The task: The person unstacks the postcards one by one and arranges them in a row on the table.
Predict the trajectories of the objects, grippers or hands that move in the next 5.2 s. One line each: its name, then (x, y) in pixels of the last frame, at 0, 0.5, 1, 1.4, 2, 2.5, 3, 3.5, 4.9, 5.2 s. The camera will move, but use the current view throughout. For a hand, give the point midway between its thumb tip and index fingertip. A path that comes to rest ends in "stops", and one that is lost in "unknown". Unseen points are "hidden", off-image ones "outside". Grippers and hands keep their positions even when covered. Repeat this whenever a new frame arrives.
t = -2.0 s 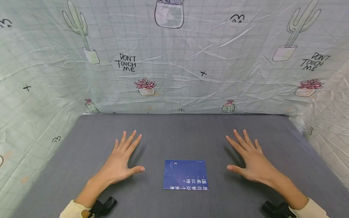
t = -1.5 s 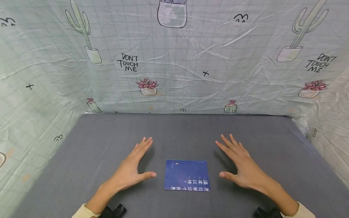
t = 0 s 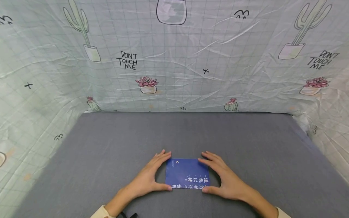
blue postcard with white text: (187, 173) (187, 173) (187, 173) (187, 172) (180, 162) (169, 152) (159, 143) (150, 134) (135, 131) (135, 133)
left hand: (170, 172) (170, 174) (171, 174) (171, 174) (163, 163) (153, 154) (144, 145) (136, 135) (125, 131) (125, 133)
right hand: (200, 175) (199, 179) (199, 179) (200, 178) (194, 167) (184, 158) (174, 148) (163, 138) (146, 133) (146, 136)

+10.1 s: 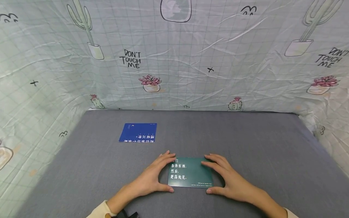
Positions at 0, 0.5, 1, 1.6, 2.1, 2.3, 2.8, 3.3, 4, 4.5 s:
green postcard with four lines of white text: (190, 172) (190, 173) (190, 173) (190, 173) (190, 169) (189, 167) (188, 160) (184, 153) (180, 140) (176, 136)
left hand: (174, 175) (174, 175) (174, 175) (175, 176) (174, 172) (172, 169) (170, 163) (167, 155) (164, 142) (161, 137)
right hand: (203, 178) (203, 177) (203, 178) (203, 178) (204, 175) (203, 172) (202, 167) (198, 159) (192, 146) (188, 140)

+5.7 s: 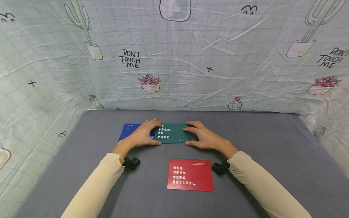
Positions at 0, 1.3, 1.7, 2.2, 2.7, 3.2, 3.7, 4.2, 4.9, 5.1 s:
left hand: (160, 135) (160, 135) (160, 135) (160, 134) (163, 136) (167, 146) (171, 163) (173, 171) (175, 176) (175, 177)

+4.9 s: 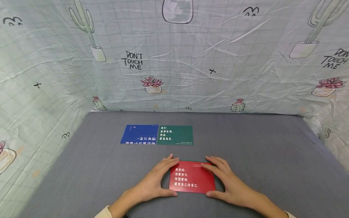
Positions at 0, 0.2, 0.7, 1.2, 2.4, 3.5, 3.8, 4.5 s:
red postcard with white text: (192, 177) (192, 177) (192, 177) (193, 177) (192, 174) (192, 174) (192, 174) (205, 151)
right hand: (203, 180) (203, 181) (203, 181) (203, 183) (204, 181) (205, 180) (206, 180) (219, 158)

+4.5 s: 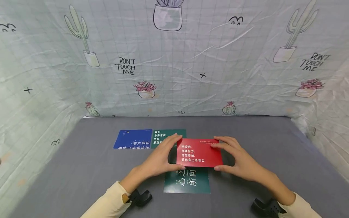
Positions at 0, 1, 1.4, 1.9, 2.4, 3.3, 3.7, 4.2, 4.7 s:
red postcard with white text: (199, 153) (207, 139) (209, 137) (207, 137) stops
left hand: (183, 152) (191, 139) (193, 138) unknown
right hand: (213, 158) (220, 143) (221, 141) (217, 141) stops

